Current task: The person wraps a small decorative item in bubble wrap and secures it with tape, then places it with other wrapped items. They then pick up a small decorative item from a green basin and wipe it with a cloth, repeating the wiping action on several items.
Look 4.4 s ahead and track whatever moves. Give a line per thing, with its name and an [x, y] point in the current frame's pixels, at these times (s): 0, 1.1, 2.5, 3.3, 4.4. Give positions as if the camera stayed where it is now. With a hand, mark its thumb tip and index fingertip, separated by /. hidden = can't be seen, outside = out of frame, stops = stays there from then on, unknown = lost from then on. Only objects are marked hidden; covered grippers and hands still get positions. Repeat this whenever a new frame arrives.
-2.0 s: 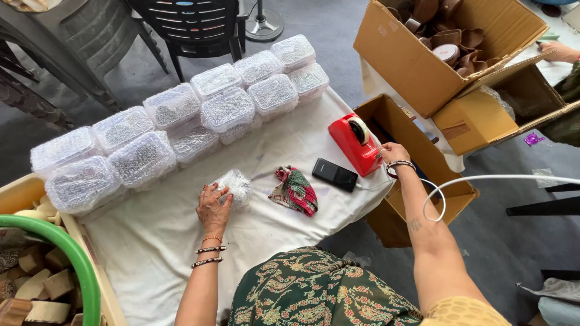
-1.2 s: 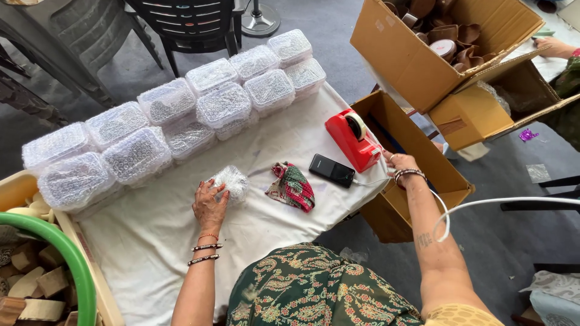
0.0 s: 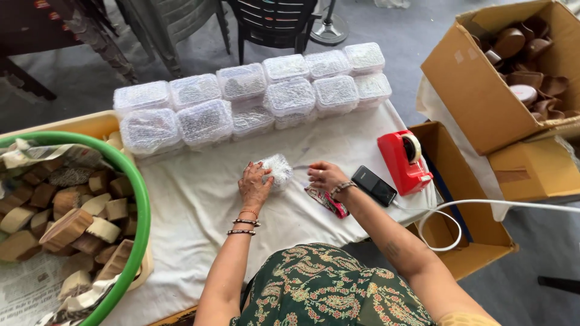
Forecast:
right hand: [312, 168]/[311, 167] [280, 171]/[280, 174] [283, 175]/[283, 178] [287, 160]/[286, 159] [282, 161]/[282, 161]

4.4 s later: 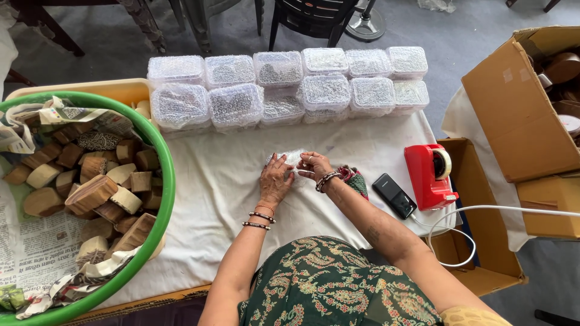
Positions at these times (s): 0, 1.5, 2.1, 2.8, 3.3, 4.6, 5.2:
right hand: [304, 155]/[303, 155] [300, 174]/[300, 177] [298, 178]/[306, 183] [306, 173]/[306, 164] [301, 178]/[295, 164] [323, 180]/[315, 170] [303, 186]/[294, 167]

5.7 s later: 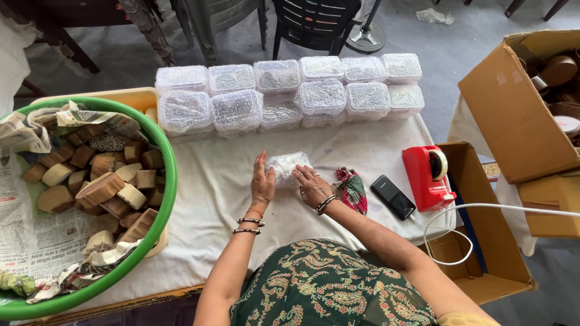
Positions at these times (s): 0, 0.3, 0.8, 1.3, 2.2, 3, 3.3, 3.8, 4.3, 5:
strip of clear tape: hidden hidden hidden hidden hidden hidden hidden [440, 178] [442, 177] [445, 194]
left hand: [272, 168]/[264, 150] [273, 176]/[271, 166] [281, 173]/[279, 171] [284, 175]/[279, 166] [289, 178]/[269, 170] stops
right hand: [304, 188]/[295, 171] [310, 181]/[302, 169] [304, 188]/[290, 170] [302, 189]/[290, 171] [301, 191]/[295, 171] [387, 179]/[387, 173] [451, 187]/[452, 187] [444, 187]/[443, 186] [446, 183]/[445, 185] [439, 197]/[437, 201]

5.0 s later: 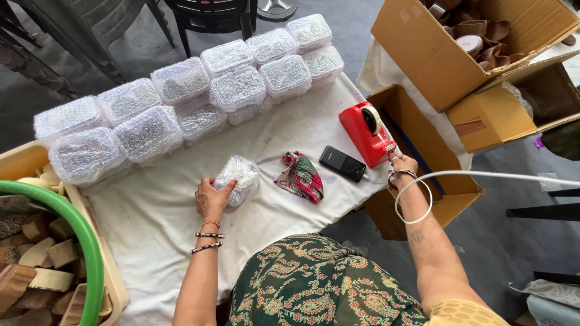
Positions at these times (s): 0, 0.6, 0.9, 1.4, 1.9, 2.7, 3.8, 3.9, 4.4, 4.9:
left hand: [237, 183]/[214, 182] [239, 181]/[216, 179] [239, 181]/[216, 179] [237, 184]/[218, 181] [238, 183]/[217, 182] [236, 183]/[218, 180] [225, 171]/[223, 189] [232, 179]/[225, 185] [230, 184]/[220, 184] [230, 184]/[219, 183]
right hand: [389, 152]/[389, 156] [330, 168]/[330, 165] [252, 179]/[251, 177] [227, 178]/[228, 177] [232, 178]/[237, 178] [234, 181]/[236, 181] [228, 185]/[239, 181] [229, 185]/[240, 181] [234, 185]/[243, 182] [235, 189]/[248, 183]

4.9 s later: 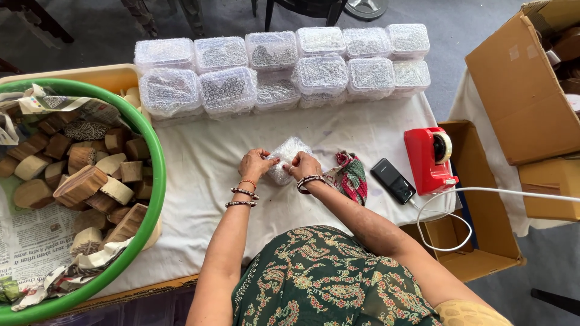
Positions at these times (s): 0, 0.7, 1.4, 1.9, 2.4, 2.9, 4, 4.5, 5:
strip of clear tape: hidden hidden hidden hidden hidden hidden [447, 164] [446, 175] [450, 178]
left hand: [278, 161]/[268, 157] [278, 161]/[264, 151] [279, 162]/[282, 157] [286, 166]/[278, 158] [285, 165]/[287, 154] stops
right hand: [283, 167]/[296, 165] [286, 170]/[300, 168] [291, 170]/[298, 166] [302, 164]/[300, 154] [298, 173]/[288, 158] [377, 160]/[375, 158] [454, 172]/[452, 179] [443, 180]/[442, 189] [447, 188]/[445, 193]

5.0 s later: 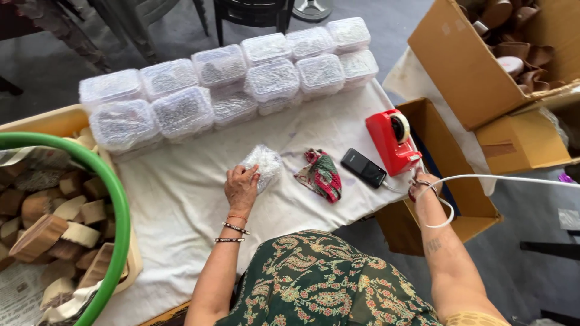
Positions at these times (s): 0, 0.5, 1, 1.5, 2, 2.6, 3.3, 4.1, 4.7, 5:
left hand: [259, 176]/[257, 166] [260, 178]/[257, 167] [260, 178]/[258, 170] [260, 179]/[254, 170] [259, 178]/[258, 168] [260, 179]/[258, 168] [261, 178]/[257, 168] [256, 171]/[257, 169] [242, 180]/[229, 169] [248, 186]/[235, 177]
right hand: [418, 168]/[416, 173] [343, 165]/[340, 163] [264, 167]/[263, 167] [258, 166]/[264, 172] [260, 169]/[264, 174] [265, 173]/[270, 181] [269, 176]/[275, 185] [283, 192]/[267, 173] [288, 172]/[285, 169] [283, 166]/[284, 154]

